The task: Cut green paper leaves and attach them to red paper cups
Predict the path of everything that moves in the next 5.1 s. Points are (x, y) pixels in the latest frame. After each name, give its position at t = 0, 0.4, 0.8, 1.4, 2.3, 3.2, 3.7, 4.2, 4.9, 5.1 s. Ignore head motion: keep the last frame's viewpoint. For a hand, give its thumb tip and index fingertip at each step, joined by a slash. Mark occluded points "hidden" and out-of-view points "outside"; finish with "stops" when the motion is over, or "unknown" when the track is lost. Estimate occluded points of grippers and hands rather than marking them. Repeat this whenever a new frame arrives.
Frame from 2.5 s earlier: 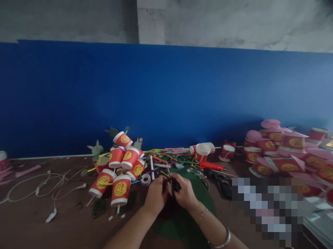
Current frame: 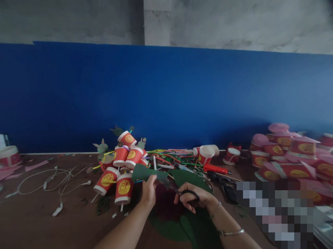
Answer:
black-handled scissors: (182, 193) (182, 193) (181, 194) (175, 185) stops
green paper piece: (147, 174) (149, 174) (148, 173) (144, 177) (151, 180) (150, 178) (150, 178) stops
left hand: (156, 175)/(154, 176) (157, 175)/(154, 174) (157, 175)/(154, 175) (155, 171)/(158, 175) (164, 181)/(161, 176) unknown
right hand: (180, 199)/(176, 204) (179, 200)/(176, 205) (178, 200)/(177, 205) (172, 191)/(169, 192) (167, 184)/(165, 186) (167, 183)/(169, 188) (165, 184)/(169, 189) stops

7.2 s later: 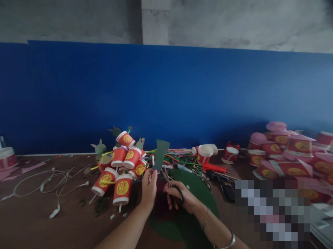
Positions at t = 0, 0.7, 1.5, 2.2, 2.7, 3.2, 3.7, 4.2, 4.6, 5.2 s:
green paper piece: (160, 155) (169, 159) (168, 160) (171, 161) (172, 163) (172, 163) (173, 164) (176, 167) stops
left hand: (156, 171)/(157, 174) (162, 174)/(161, 178) (161, 174)/(161, 177) (162, 174)/(161, 178) (163, 175)/(162, 179) (164, 177)/(163, 179) (164, 179)/(161, 181) (162, 180)/(161, 180) (162, 180)/(162, 179) (161, 177)/(157, 178)
right hand: (166, 188)/(165, 191) (163, 191)/(165, 192) (163, 190)/(166, 194) (163, 191)/(166, 194) (163, 191)/(166, 193) (163, 190)/(166, 192) (164, 191)/(167, 193) (166, 192)/(167, 194) (167, 192)/(170, 196) (165, 189)/(166, 187)

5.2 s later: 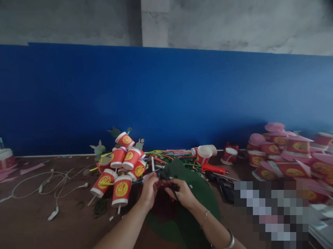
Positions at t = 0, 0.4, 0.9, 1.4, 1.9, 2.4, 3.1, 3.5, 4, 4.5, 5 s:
black-handled scissors: (172, 187) (179, 177) (180, 177) (180, 178) (169, 188) (170, 187) (171, 185) (171, 185) (169, 185) (170, 186) (176, 179)
green paper piece: (173, 169) (175, 170) (174, 170) (152, 174) (148, 174) (154, 173) (155, 172) (155, 173) (153, 175) (148, 176) (153, 177)
left hand: (160, 178)/(156, 179) (165, 184)/(163, 186) (163, 180)/(161, 181) (162, 175)/(164, 184) (157, 172)/(161, 179) (157, 173)/(159, 179) (159, 174)/(159, 173) (160, 174)/(160, 174) (160, 174)/(164, 174) (159, 173)/(162, 168) (164, 176)/(164, 173)
right hand: (164, 190)/(165, 189) (171, 178)/(176, 184) (172, 179)/(179, 185) (172, 177)/(173, 177) (161, 194)/(164, 193) (162, 192)/(165, 192) (165, 187)/(166, 189) (163, 190)/(166, 191) (162, 191)/(168, 194) (162, 191)/(166, 193) (169, 179)/(172, 181)

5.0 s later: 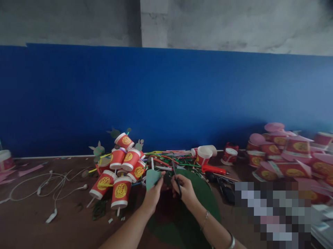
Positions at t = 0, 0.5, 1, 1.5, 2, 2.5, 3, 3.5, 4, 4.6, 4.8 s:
black-handled scissors: (176, 180) (177, 178) (175, 179) (169, 177) (165, 186) stops
green paper piece: (153, 178) (167, 180) (165, 179) (160, 174) (157, 172) stops
left hand: (164, 177)/(164, 174) (168, 178)/(167, 181) (166, 178)/(164, 188) (160, 174)/(159, 179) (157, 174)/(157, 180) (160, 175)/(160, 178) (160, 175)/(161, 179) (161, 175)/(161, 179) (161, 175)/(161, 179) stops
right hand: (169, 181)/(172, 182) (171, 178)/(173, 182) (169, 181)/(172, 181) (162, 176)/(162, 179) (158, 189)/(160, 188) stops

